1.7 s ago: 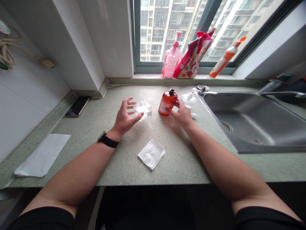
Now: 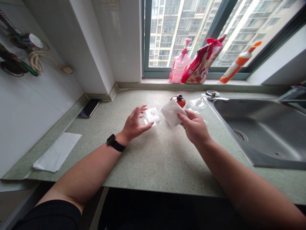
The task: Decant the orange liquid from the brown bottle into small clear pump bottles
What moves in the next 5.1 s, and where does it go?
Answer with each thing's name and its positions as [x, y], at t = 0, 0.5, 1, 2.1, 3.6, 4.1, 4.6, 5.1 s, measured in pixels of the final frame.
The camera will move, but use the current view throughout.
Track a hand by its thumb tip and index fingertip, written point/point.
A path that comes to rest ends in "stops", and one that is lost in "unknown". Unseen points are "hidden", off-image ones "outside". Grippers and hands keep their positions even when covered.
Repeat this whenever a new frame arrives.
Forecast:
small clear square bottle: [151, 117] [155, 125] [154, 125] [153, 120] [152, 119] [146, 110] [148, 111] [149, 114]
folded white tissue: [172, 113] [168, 118] [165, 117] [175, 113] [167, 124] [166, 135] [164, 152] [167, 151]
left hand: [153, 125]/[147, 106] [159, 134]/[158, 113] [159, 133]/[159, 114] [155, 129]/[152, 110] [157, 127]/[153, 108] [149, 118]/[137, 100] [150, 119]/[139, 101] [151, 121]/[142, 103]
right hand: [177, 113]/[173, 111] [171, 121]/[164, 117] [168, 124]/[160, 119] [178, 114]/[172, 111] [169, 120]/[161, 119] [165, 131]/[160, 130] [165, 143]/[165, 145] [196, 113]/[196, 115]

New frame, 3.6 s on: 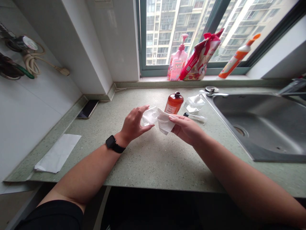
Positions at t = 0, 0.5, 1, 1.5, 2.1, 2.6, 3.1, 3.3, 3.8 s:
small clear square bottle: [150, 117] [144, 109] [146, 110] [148, 112] [149, 113] [150, 115] [153, 119] [154, 120] [156, 120]
folded white tissue: [164, 122] [165, 133] [164, 150] [166, 149] stops
white pump head with tube: [198, 118] [198, 118] [198, 118] [198, 118] [202, 115] [189, 101] [178, 106] [178, 106] [183, 107]
left hand: [155, 126]/[150, 107] [147, 117]/[135, 99] [148, 118]/[137, 100] [150, 119]/[139, 101] [151, 122]/[142, 103] [152, 124]/[144, 105] [155, 128]/[150, 107] [156, 129]/[152, 109] [157, 130]/[153, 109]
right hand: [167, 117]/[160, 117] [164, 129]/[158, 128] [164, 141]/[164, 143] [195, 110]/[195, 112] [197, 120]/[201, 118] [194, 105]/[187, 105] [178, 114]/[179, 110] [177, 116]/[176, 111] [178, 116]/[176, 111]

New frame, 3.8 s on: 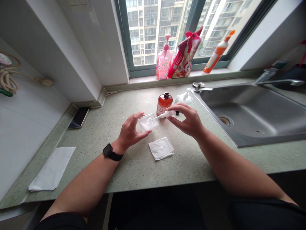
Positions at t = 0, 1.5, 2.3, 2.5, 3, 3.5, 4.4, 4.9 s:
small clear square bottle: [148, 123] [149, 129] [157, 133] [158, 134] [158, 133] [153, 129] [154, 127] [151, 122]
white pump head with tube: [168, 114] [157, 123] [158, 125] [158, 126] [159, 125] [159, 124] [157, 123] [153, 119]
left hand: [151, 132]/[144, 113] [155, 138]/[150, 116] [155, 141]/[151, 116] [155, 141]/[152, 116] [155, 139]/[150, 115] [156, 138]/[148, 113] [154, 137]/[146, 112] [151, 132]/[141, 109]
right hand: [168, 117]/[166, 112] [159, 128]/[154, 115] [161, 128]/[153, 116] [163, 128]/[153, 115] [161, 128]/[154, 113] [154, 129]/[156, 115] [161, 127]/[158, 108] [168, 119]/[166, 105]

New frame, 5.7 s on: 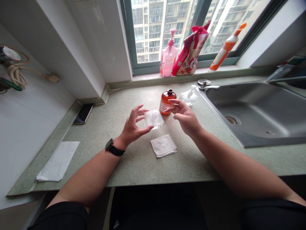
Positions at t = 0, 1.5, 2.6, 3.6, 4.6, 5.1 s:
small clear square bottle: [153, 119] [155, 124] [156, 125] [189, 98] [193, 106] [196, 106]
white pump head with tube: [156, 114] [161, 119] [162, 119] [202, 92] [200, 100] [200, 100]
left hand: [153, 129]/[144, 106] [158, 134]/[151, 111] [159, 136]/[152, 111] [151, 123]/[152, 117] [151, 123]/[153, 121] [152, 127]/[155, 119]
right hand: [172, 118]/[169, 103] [157, 124]/[159, 120] [158, 124]/[156, 118] [199, 93]/[193, 89] [195, 102]/[194, 100] [208, 96]/[205, 89]

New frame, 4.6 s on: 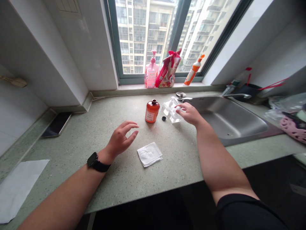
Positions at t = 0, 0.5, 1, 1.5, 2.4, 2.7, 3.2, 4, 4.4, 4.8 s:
orange-brown bottle with label: [152, 112] [152, 112] [152, 112] [152, 112] [135, 123] [135, 123] [136, 123] [140, 126] stops
small black screw cap: [164, 118] [164, 118] [164, 118] hidden hidden [161, 121] [154, 119] [150, 119] stops
left hand: [137, 132]/[139, 129] [138, 135]/[141, 128] [138, 135]/[139, 123] [138, 134]/[138, 121] [138, 133]/[131, 118] [138, 133]/[131, 118] [139, 134]/[132, 118] [140, 137]/[137, 121] stops
right hand: [176, 111]/[174, 110] [185, 106]/[182, 100] [152, 118]/[158, 103] [149, 115]/[158, 100] [158, 123]/[157, 115] [161, 124]/[156, 122] [151, 120]/[151, 120] [152, 122]/[153, 116] [152, 122]/[148, 117] [156, 118]/[154, 127]

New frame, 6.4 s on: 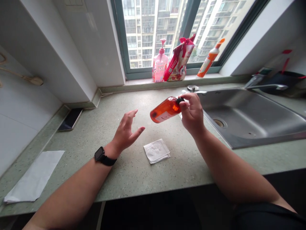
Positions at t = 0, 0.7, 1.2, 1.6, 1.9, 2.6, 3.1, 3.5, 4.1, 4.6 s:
orange-brown bottle with label: [166, 110] [176, 107] [174, 106] stops
left hand: [144, 129]/[139, 111] [143, 129]/[141, 113] [143, 129]/[141, 113] [142, 129]/[142, 114] [142, 128]/[142, 116] [116, 109]/[116, 122] [116, 110]/[114, 121] [119, 112]/[115, 122] [123, 114]/[119, 124] [123, 115]/[123, 123]
right hand: [181, 102]/[178, 100] [184, 98]/[184, 97] [187, 97]/[183, 98] [169, 114]/[169, 117] [168, 118]/[166, 119] [154, 129]/[158, 133] [154, 130]/[162, 134] [155, 127]/[161, 132] [173, 107]/[178, 93] [170, 109]/[173, 95]

